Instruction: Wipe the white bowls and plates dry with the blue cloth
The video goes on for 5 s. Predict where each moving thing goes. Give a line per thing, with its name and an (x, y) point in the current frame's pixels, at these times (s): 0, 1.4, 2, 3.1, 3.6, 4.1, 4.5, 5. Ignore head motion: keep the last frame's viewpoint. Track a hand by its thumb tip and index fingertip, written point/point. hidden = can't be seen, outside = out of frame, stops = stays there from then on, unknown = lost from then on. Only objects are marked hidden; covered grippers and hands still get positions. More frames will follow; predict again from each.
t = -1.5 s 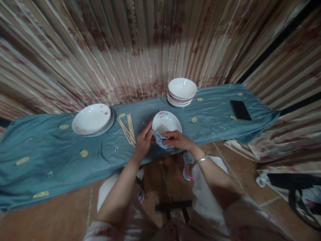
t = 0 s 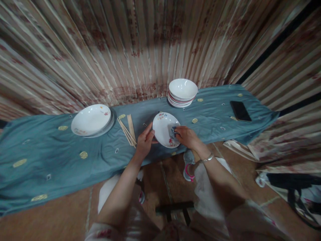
white floral plate: (167, 130) (165, 130) (163, 131) (162, 130) (164, 124) (161, 121) (156, 123) (155, 123)
blue cloth: (174, 133) (171, 148) (170, 147) (184, 119) (186, 113) (152, 125) (161, 114) (167, 118)
left hand: (155, 131)/(153, 123) (151, 131)/(148, 125) (151, 134)/(147, 127) (167, 147)/(170, 146) (164, 131)/(162, 131) (154, 128)/(152, 127) (150, 129)/(148, 129) (147, 128)/(146, 129)
right hand: (176, 134)/(174, 134) (173, 149)/(165, 144) (173, 149)/(165, 145) (187, 119)/(189, 121) (190, 112)/(192, 117) (155, 132)/(150, 119) (160, 116)/(157, 106) (166, 111)/(161, 113)

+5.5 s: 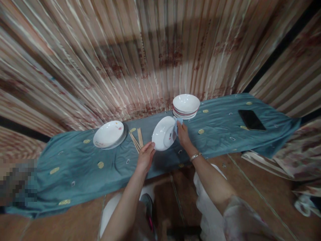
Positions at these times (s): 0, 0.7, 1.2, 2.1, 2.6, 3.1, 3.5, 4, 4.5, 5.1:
white floral plate: (164, 133) (160, 137) (160, 138) (156, 139) (154, 141) (154, 139) (158, 136) stops
blue cloth: (178, 125) (172, 126) (165, 129) (170, 133) (167, 137) (163, 143) (158, 145) (164, 130) (169, 129) (170, 132)
left hand: (156, 143)/(156, 142) (149, 137)/(149, 136) (152, 137)/(151, 138) (144, 138)/(144, 138) (143, 140)/(142, 139) (145, 138)/(144, 138) (149, 138)/(146, 138) (154, 137)/(152, 138) (154, 137)/(152, 138) (151, 137)/(149, 138)
right hand: (177, 121)/(174, 123) (170, 126)/(168, 124) (165, 132)/(162, 122) (169, 131)/(166, 130) (165, 138)/(163, 135) (160, 149)/(161, 138) (156, 150)/(154, 136) (163, 134)/(162, 122) (169, 127)/(166, 122) (169, 133)/(167, 127)

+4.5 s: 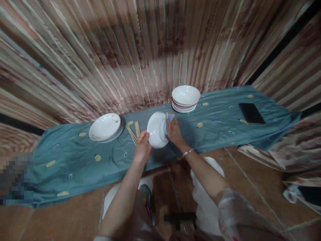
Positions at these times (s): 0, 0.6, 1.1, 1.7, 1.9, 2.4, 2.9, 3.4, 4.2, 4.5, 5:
blue cloth: (168, 123) (168, 126) (165, 132) (159, 128) (161, 126) (165, 127) (164, 130) (153, 135) (169, 117) (176, 116) (174, 126)
left hand: (151, 130)/(149, 132) (148, 130)/(146, 131) (146, 130)/(144, 131) (148, 130)/(147, 130) (149, 130)/(148, 129) (148, 130)/(146, 131) (146, 130)/(144, 131) (150, 130)/(149, 131) (156, 132)/(156, 130) (154, 132)/(154, 131) (147, 130)/(145, 131)
right hand: (167, 121)/(164, 115) (167, 126)/(165, 121) (163, 135)/(163, 126) (159, 134)/(158, 121) (160, 131)/(160, 118) (165, 129)/(166, 119) (163, 136)/(165, 126) (159, 145)/(150, 133) (170, 119)/(166, 112) (174, 117)/(170, 117) (171, 125)/(169, 125)

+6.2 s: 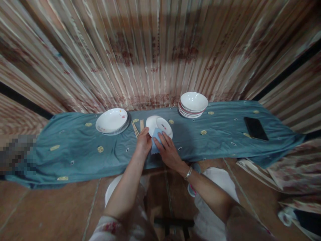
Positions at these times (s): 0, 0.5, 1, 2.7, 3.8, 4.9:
white floral plate: (159, 129) (162, 128) hidden (170, 131) (160, 131) (160, 131)
blue cloth: (156, 139) (157, 138) (163, 131) (182, 123) (172, 137) (159, 140)
right hand: (162, 148)/(153, 139) (163, 146)/(153, 137) (163, 141)/(159, 127) (181, 124)/(176, 124) (172, 137)/(171, 130) (164, 147)/(158, 133)

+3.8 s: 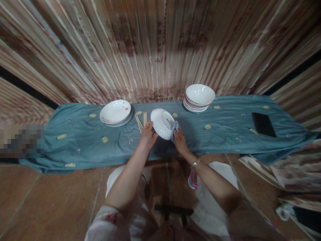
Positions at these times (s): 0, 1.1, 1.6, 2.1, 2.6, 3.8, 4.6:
white floral plate: (163, 124) (164, 124) (169, 120) (170, 123) (169, 123) (167, 121) (176, 123)
blue cloth: (175, 131) (162, 133) (165, 127) (177, 118) (177, 120) (169, 132) (172, 120)
left hand: (154, 121)/(153, 122) (155, 120)/(155, 120) (161, 122)/(161, 122) (165, 122)/(166, 123) (163, 123)/(164, 124) (159, 120)/(159, 121) (169, 125)/(171, 123)
right hand: (175, 130)/(174, 123) (167, 140)/(161, 125) (165, 134)/(164, 118) (176, 120)/(176, 109) (177, 121)/(176, 115) (169, 140)/(172, 125) (172, 127)/(170, 113)

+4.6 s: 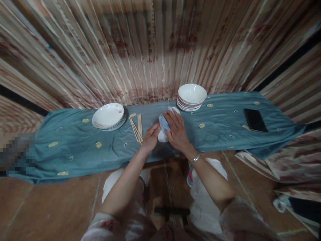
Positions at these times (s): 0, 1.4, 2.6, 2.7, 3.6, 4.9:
white floral plate: (169, 125) (159, 126) (157, 126) (157, 125) (166, 121) (181, 123)
blue cloth: (165, 122) (172, 121) (166, 134) (165, 133) (165, 129) (196, 117)
left hand: (162, 126)/(164, 125) (152, 122)/(150, 125) (148, 122)/(147, 123) (148, 122)/(148, 123) (163, 120)/(162, 122) (169, 126)/(165, 123)
right hand: (165, 129)/(162, 114) (172, 119)/(168, 123) (164, 138)/(167, 124) (163, 139)/(166, 124) (164, 136)/(167, 120) (195, 122)/(196, 115)

